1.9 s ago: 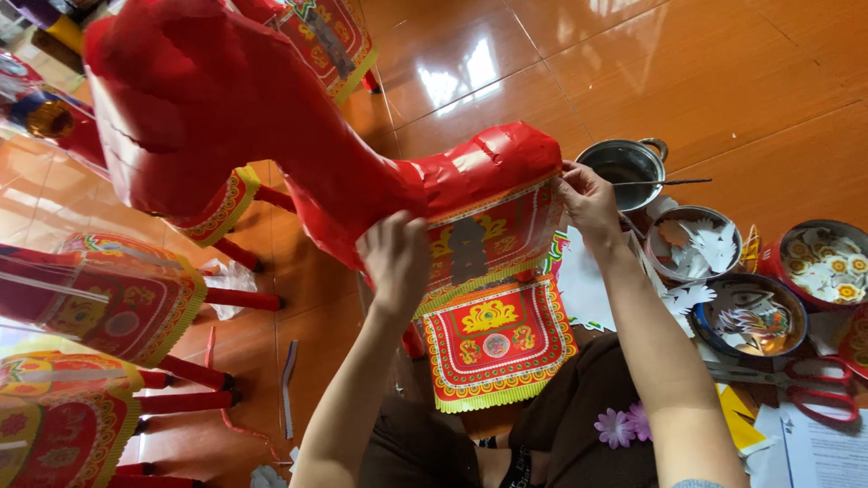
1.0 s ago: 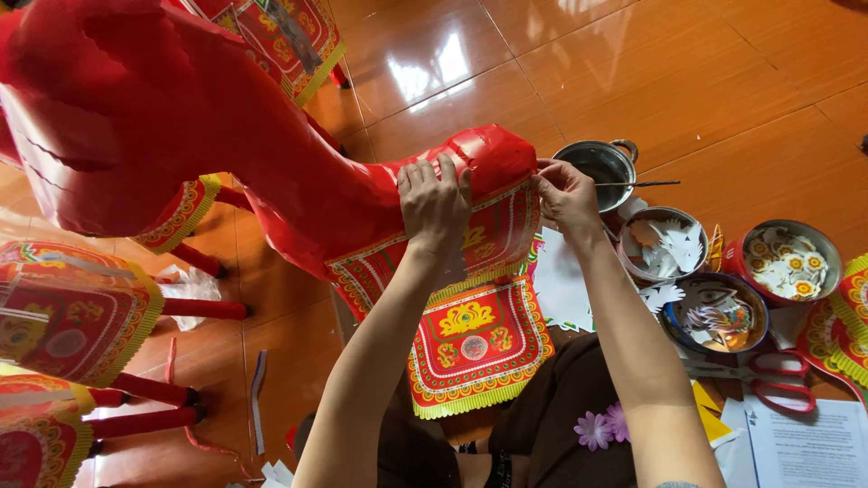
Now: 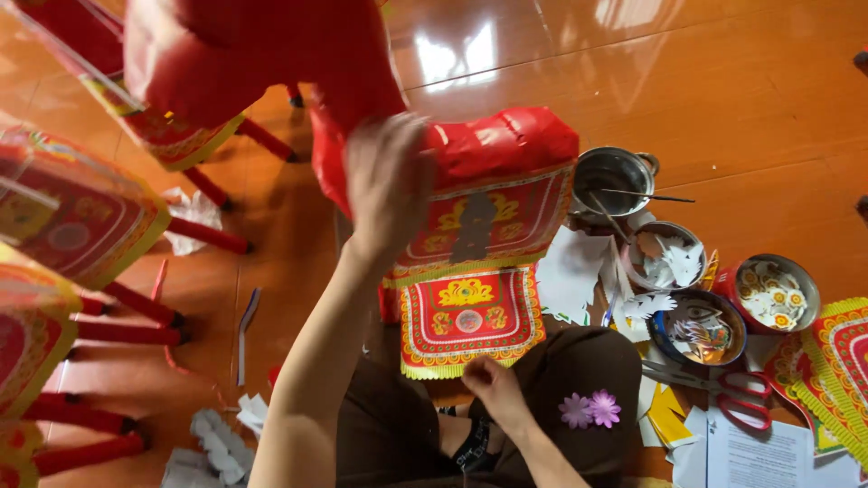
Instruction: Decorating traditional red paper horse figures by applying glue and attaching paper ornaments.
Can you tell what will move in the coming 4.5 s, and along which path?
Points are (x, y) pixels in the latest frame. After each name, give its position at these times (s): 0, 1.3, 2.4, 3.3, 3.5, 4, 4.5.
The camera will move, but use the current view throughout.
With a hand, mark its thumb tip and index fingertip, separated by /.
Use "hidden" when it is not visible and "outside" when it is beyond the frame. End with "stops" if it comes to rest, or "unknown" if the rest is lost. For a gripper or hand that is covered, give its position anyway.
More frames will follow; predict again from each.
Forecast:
white slit paper tassel strip: (254, 413) (256, 429) (250, 261) (277, 134) (284, 128) (287, 120) (312, 129)
left hand: (426, 152)/(423, 122) (219, 420)/(216, 417) (229, 234)/(213, 213) (233, 25)/(213, 4) (233, 18)/(213, 26) (229, 12)/outside (271, 159)/(271, 145)
right hand: (464, 374)/(467, 372) (451, 371)/(456, 370) (450, 371)/(451, 375) (443, 377)/(446, 380) stops

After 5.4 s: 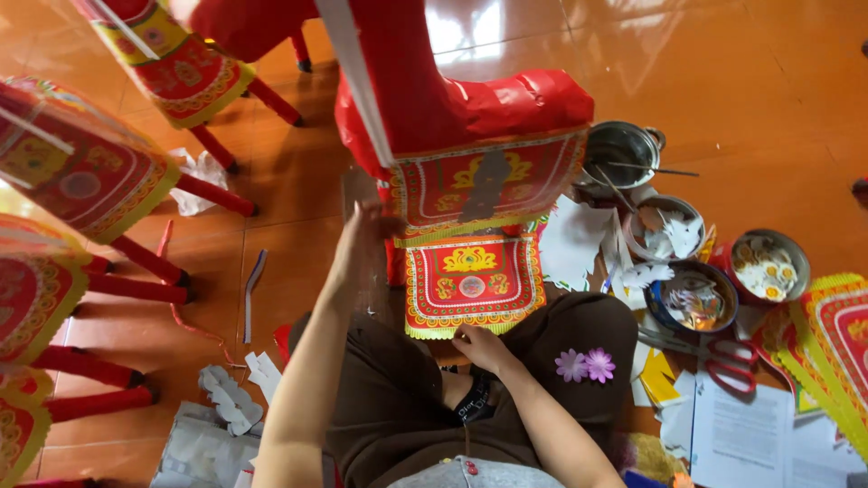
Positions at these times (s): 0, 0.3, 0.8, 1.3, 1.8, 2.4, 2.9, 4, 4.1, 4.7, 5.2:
dragon head paper cutout: hidden hidden hidden (693, 296) (704, 295) (547, 341) (533, 347) (559, 256) (594, 203) (603, 190) (612, 178)
left hand: (361, 206)/(392, 209) (435, 325)/(440, 324) (439, 329)/(443, 328) (437, 329)/(442, 328) (438, 330)/(444, 329) (494, 351)/(498, 344) (486, 364)/(490, 360) (474, 328)/(471, 327) (460, 331)/(459, 312) (459, 349)/(458, 320) (448, 321)/(450, 308)
right hand: (452, 344)/(454, 342) (466, 333)/(467, 332) (682, 324)/(677, 322) (690, 298)/(705, 290) (690, 295)/(695, 294) (568, 326)/(570, 326) (554, 344)/(556, 342) (566, 255)/(567, 252) (598, 208)/(600, 206) (599, 152)/(597, 157) (617, 173)/(619, 181)

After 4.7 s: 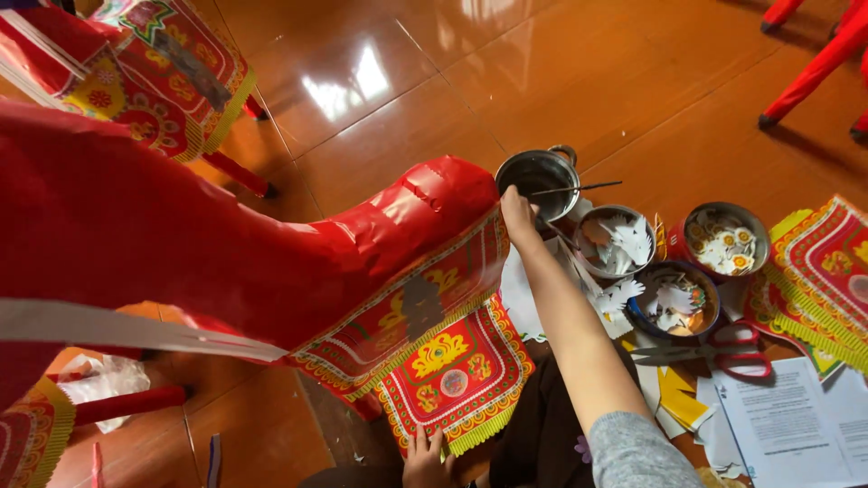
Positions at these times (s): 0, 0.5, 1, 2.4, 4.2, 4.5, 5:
dragon head paper cutout: (520, 264) (522, 255) (417, 460) (190, 360) (77, 202) hidden hidden
left hand: (456, 458)/(442, 425) (426, 457)/(422, 439) outside outside outside unknown
right hand: (504, 198)/(504, 201) (525, 256)/(530, 262) (407, 480)/(404, 473) outside (11, 227)/(22, 225) (331, 406)/(326, 407) (472, 447)/(474, 442)

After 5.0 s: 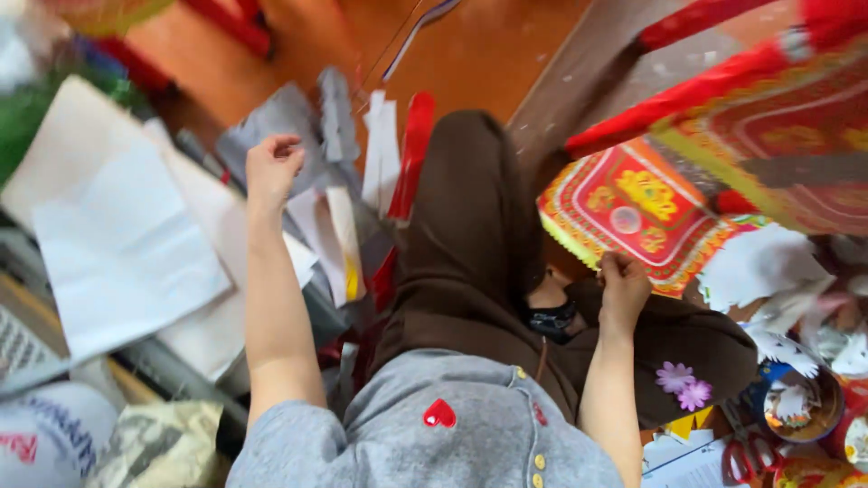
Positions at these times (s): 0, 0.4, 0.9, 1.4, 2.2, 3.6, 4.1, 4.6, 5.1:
yellow paper strip with white back: (346, 244) (346, 244) (597, 245) (742, 242) (462, 230) (596, 245) (574, 238) (614, 230) (581, 184)
thin glue brush: (840, 241) (840, 241) (840, 241) (840, 241) (840, 241) (840, 241) (840, 241) (840, 241) (847, 213)
left hand: (311, 148)/(305, 134) (519, 175)/(509, 168) (640, 208)/(641, 194) (695, 228)/(711, 218) (471, 219)/(477, 201) (352, 191)/(338, 140) (574, 226)/(593, 206) (557, 253)/(562, 242) (565, 198)/(564, 196)
right hand: (607, 260)/(610, 260) (705, 392)/(705, 394) (689, 438)/(687, 438) (674, 361)/(684, 353) (489, 215)/(499, 212) (604, 226)/(623, 225) (590, 223)/(601, 218) (652, 212)/(655, 216) (840, 236)/(856, 227)

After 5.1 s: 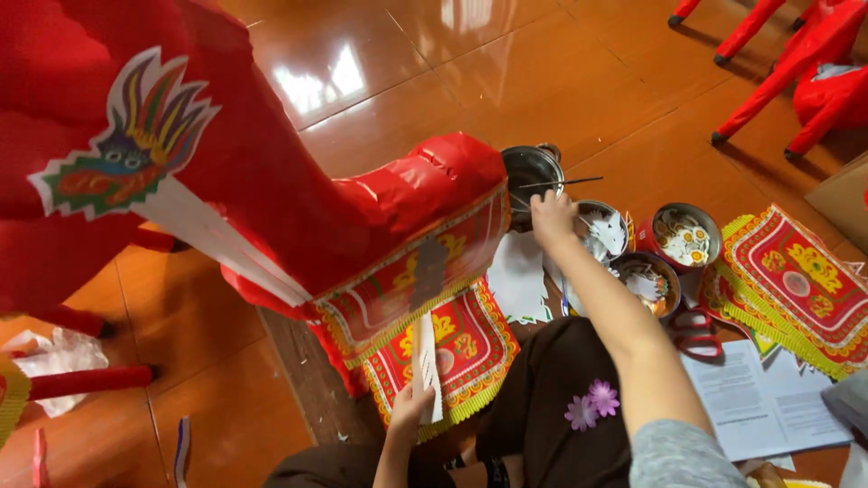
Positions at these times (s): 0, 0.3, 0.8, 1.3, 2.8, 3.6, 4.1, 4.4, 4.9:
thin glue brush: (526, 206) (529, 199) (517, 233) (505, 368) (427, 414) (434, 420) (400, 399) (397, 377) (381, 369)
right hand: (542, 214)/(538, 204) (543, 226)/(538, 210) (521, 229)/(512, 233) (514, 377)/(511, 368) (473, 434)/(451, 413) (483, 443)/(470, 420) (453, 418)/(432, 399) (449, 399)/(429, 380) (410, 383)/(399, 345)

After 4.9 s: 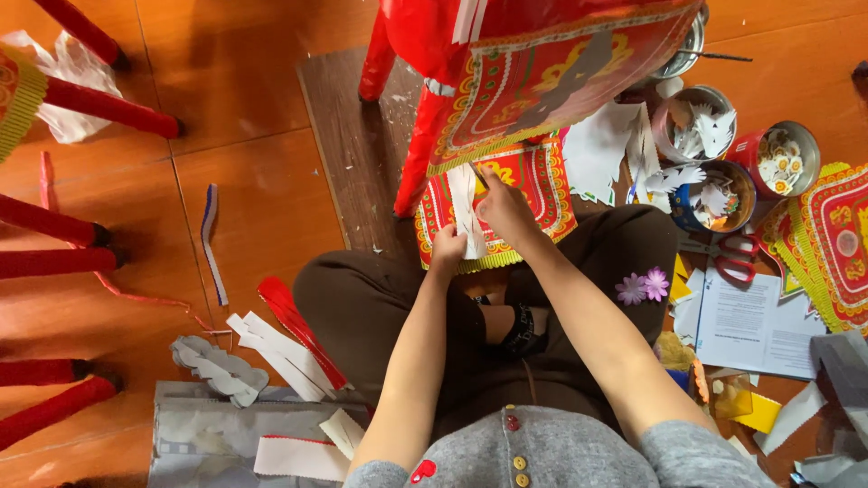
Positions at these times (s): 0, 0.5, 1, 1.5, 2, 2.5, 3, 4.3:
yellow paper strip with white back: (467, 210) (464, 208) (455, 211) (458, 208) (467, 212) (503, 243) (535, 240) (731, 63)
thin glue brush: (480, 178) (485, 219) (490, 251) (499, 252) (701, 93) (811, 64) stops
left hand: (469, 235)/(467, 232) (465, 234)/(466, 226) (453, 216)/(465, 223) (463, 244)/(460, 222) (475, 241)/(473, 224) (496, 261)/(498, 246) (501, 274)/(483, 231) (522, 165)/(511, 118)
right hand: (484, 210)/(480, 168) (492, 239)/(480, 217) (518, 288)/(506, 267) (538, 308)/(525, 285) (683, 122)/(682, 113) (556, 275)/(521, 260) (580, 262)/(575, 263) outside

